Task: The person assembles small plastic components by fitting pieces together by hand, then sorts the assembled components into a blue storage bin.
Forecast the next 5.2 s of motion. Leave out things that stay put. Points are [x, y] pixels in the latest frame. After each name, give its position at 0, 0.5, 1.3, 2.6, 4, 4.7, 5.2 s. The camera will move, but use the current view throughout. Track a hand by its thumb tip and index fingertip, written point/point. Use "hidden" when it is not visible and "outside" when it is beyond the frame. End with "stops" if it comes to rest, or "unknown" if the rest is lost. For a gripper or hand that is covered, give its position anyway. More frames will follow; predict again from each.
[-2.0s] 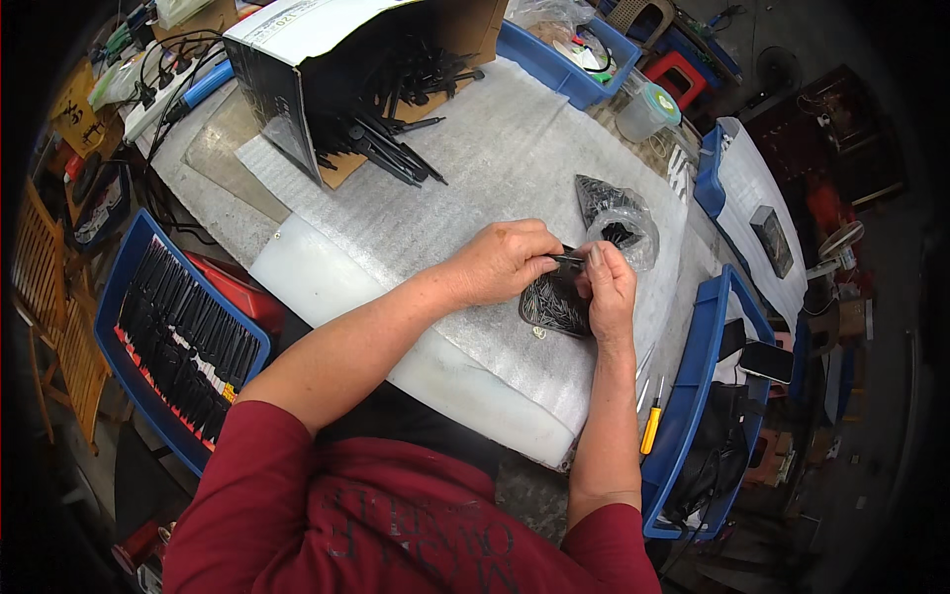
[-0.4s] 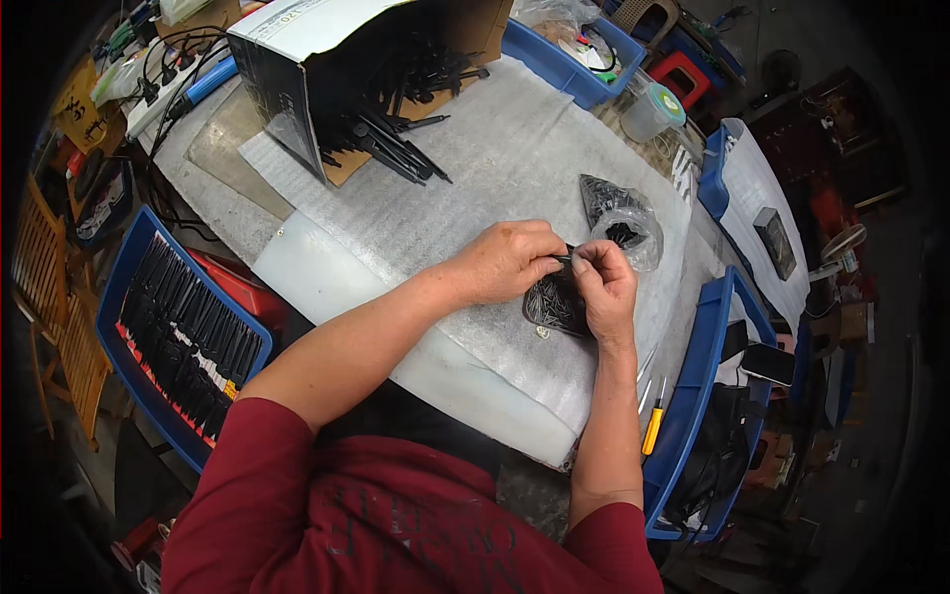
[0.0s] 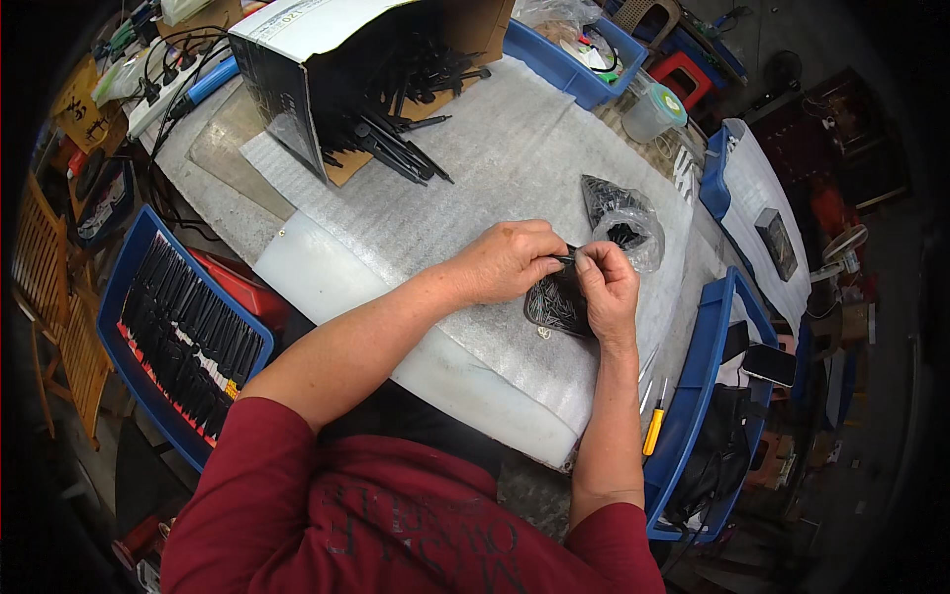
black plastic compass-like component: [566, 258] [569, 257] [566, 254] [433, 291] [238, 411] hidden hidden
left hand: [557, 265]/[560, 254] [556, 264]/[559, 253] [557, 261]/[559, 251] [417, 304]/[416, 295] [239, 423]/[231, 416] [219, 358]/[212, 343] [393, 168]/[404, 161]
right hand: [582, 254]/[580, 264] [586, 251]/[580, 258] [582, 252]/[579, 262] [618, 230]/[602, 226] [612, 232]/[604, 228] [602, 237]/[595, 234] [595, 243]/[586, 247]

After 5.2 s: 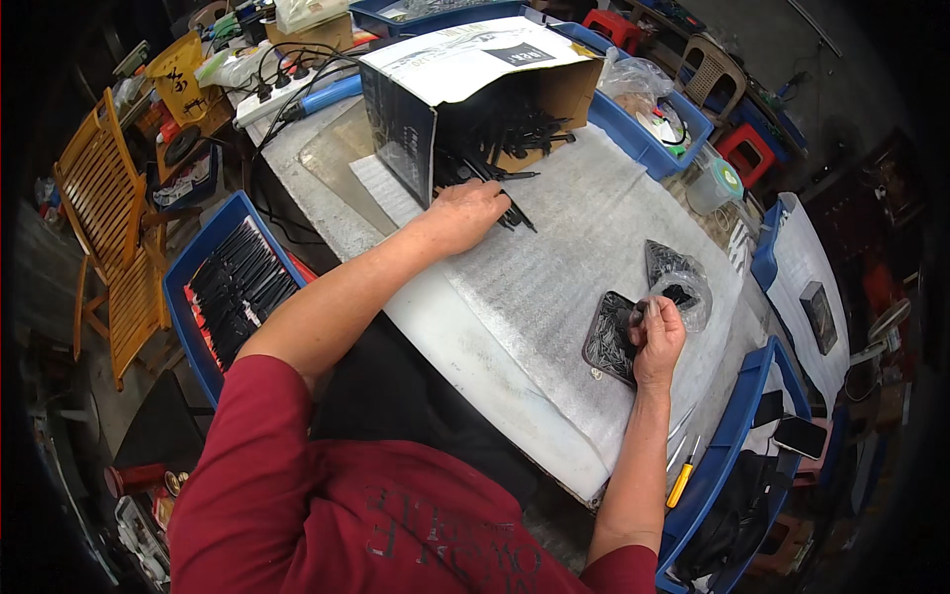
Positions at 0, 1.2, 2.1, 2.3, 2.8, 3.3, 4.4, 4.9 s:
black plastic compass-like component: [502, 217] [603, 273] [611, 290] [613, 293] [610, 293] hidden [612, 314] [612, 323]
left hand: [486, 211]/[496, 206] [603, 282]/[605, 271] unknown
right hand: [651, 301]/[643, 304] [648, 320]/[651, 316] [638, 333]/[641, 329] [644, 325]/[648, 323] [631, 334]/[634, 327] [641, 328]/[640, 324] [635, 328]/[644, 313] [629, 339]/[631, 318]

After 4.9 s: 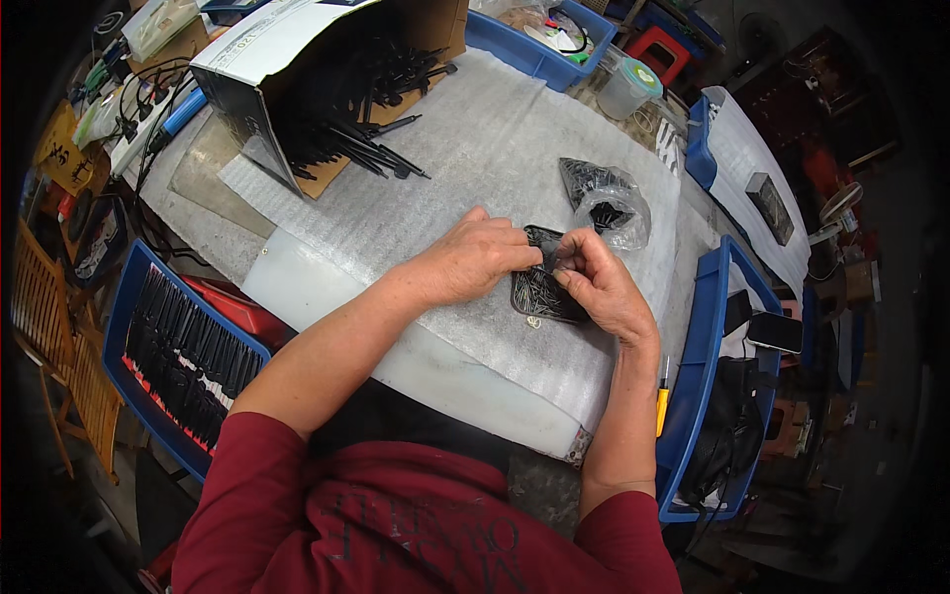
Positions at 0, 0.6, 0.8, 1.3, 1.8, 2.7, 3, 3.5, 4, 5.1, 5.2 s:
black plastic compass-like component: [537, 261] [530, 247] [531, 244] [533, 245] [542, 239] [543, 237] [542, 238] [542, 240] [543, 241] [549, 245] [549, 246]
left hand: [516, 263]/[531, 260] [523, 250]/[534, 244] [521, 246]/[529, 240] [522, 248]/[532, 240] [532, 245]/[539, 238] [529, 243]/[540, 234] [529, 244]/[539, 235] [532, 246]/[538, 238] [531, 247]/[538, 235] [535, 253]/[542, 244] [535, 254]/[542, 244]
right hand: [561, 275]/[558, 251] [604, 232]/[600, 225] [623, 227]/[622, 222] [599, 231]/[603, 222] [593, 229]/[585, 211] [579, 231]/[576, 227] [578, 231]/[576, 228] [581, 230]/[577, 229] [583, 231]/[576, 229] [582, 231]/[568, 242] [580, 232]/[568, 241]

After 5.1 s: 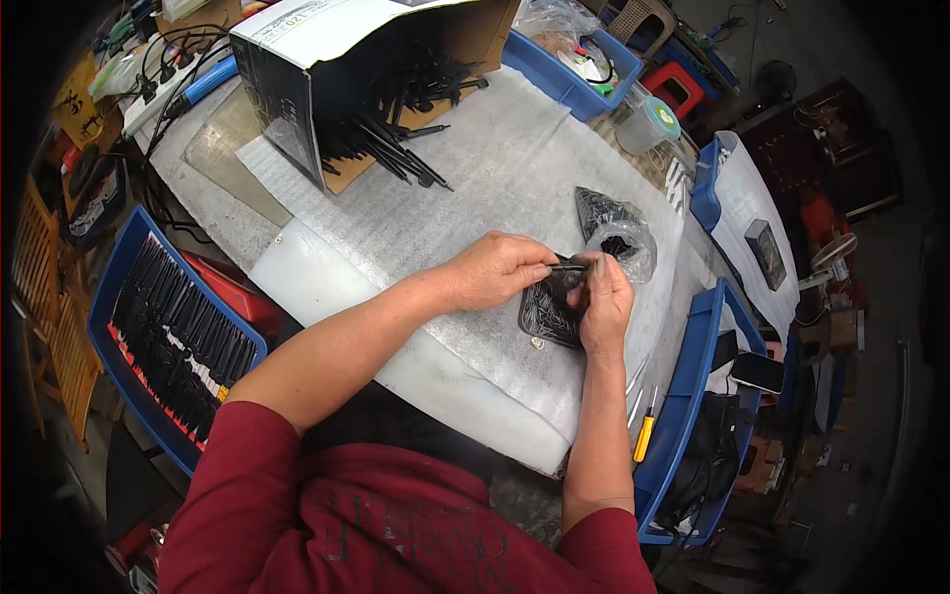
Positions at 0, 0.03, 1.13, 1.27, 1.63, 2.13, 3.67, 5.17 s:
black plastic compass-like component: [561, 267] [561, 268] [556, 269] [556, 268] [554, 269] [554, 269] [554, 269] [344, 272]
left hand: [547, 274]/[554, 265] [547, 274]/[554, 265] [547, 275]/[553, 265] [547, 275]/[552, 266] [546, 276]/[551, 268] [545, 276]/[551, 266] [545, 274]/[550, 264] [337, 290]/[338, 269]
right hand: [594, 257]/[578, 266] [592, 258]/[579, 265] [573, 269]/[574, 263] [568, 271]/[571, 266] [574, 265]/[571, 264] [566, 269]/[567, 268] [566, 267]/[565, 275] [621, 247]/[603, 245]

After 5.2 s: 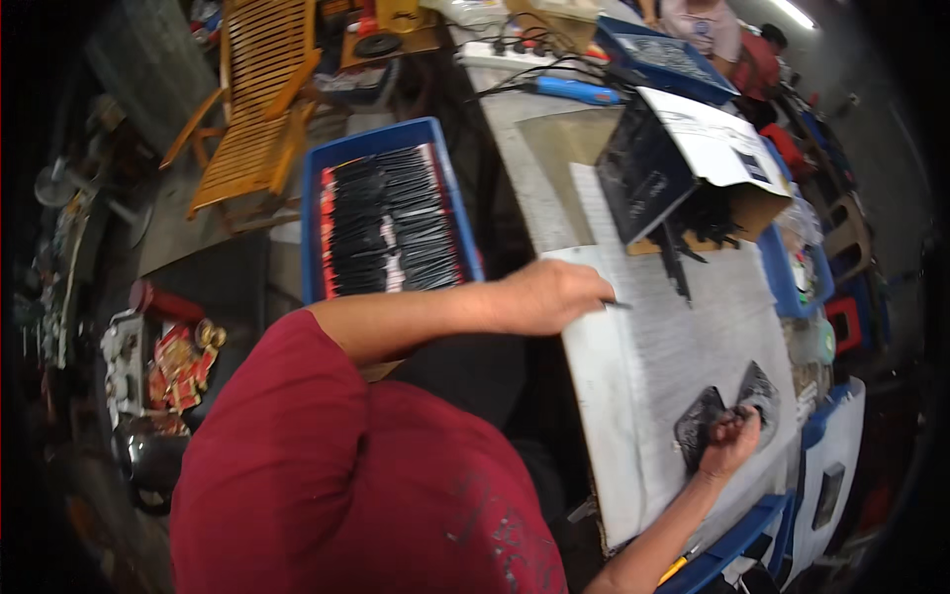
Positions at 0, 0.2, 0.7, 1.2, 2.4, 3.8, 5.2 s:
black plastic compass-like component: [612, 303] [423, 209] [362, 245] [364, 257] hidden hidden hidden
black plastic compass-like component: hidden hidden hidden hidden hidden [723, 386] [727, 366]
left hand: [597, 311]/[609, 298] [432, 217]/[432, 204] [359, 240]/[354, 239] [362, 268]/[352, 265] [577, 263]/[590, 250] [709, 380]/[714, 372] [731, 368]/[727, 376]
right hand: [755, 411]/[743, 404] [757, 408]/[747, 402] [750, 407]/[741, 402] [749, 407]/[741, 399] [734, 406]/[726, 404] [729, 392]/[724, 391] [732, 419]/[737, 412]

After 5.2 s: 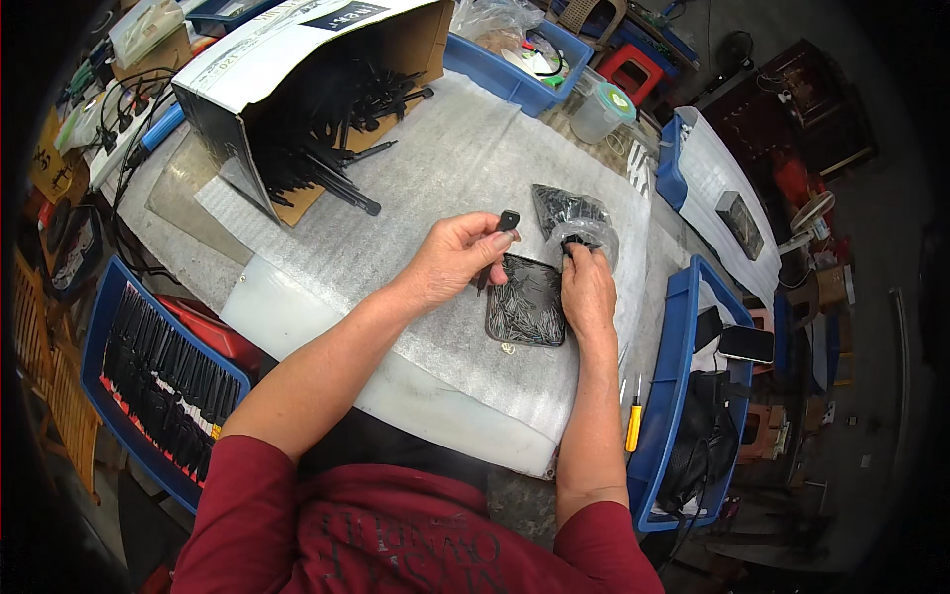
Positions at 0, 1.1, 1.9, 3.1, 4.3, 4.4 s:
black plastic compass-like component: [496, 244] [500, 254] [493, 240] [518, 264] stops
left hand: [509, 235]/[516, 240] [517, 245]/[525, 248] [497, 233]/[495, 227] [497, 269]/[501, 260] stops
right hand: [572, 258]/[573, 245] [560, 277]/[564, 274] [548, 283]/[549, 281] [564, 257]/[561, 258] [561, 258]/[557, 262] [557, 258]/[555, 265]

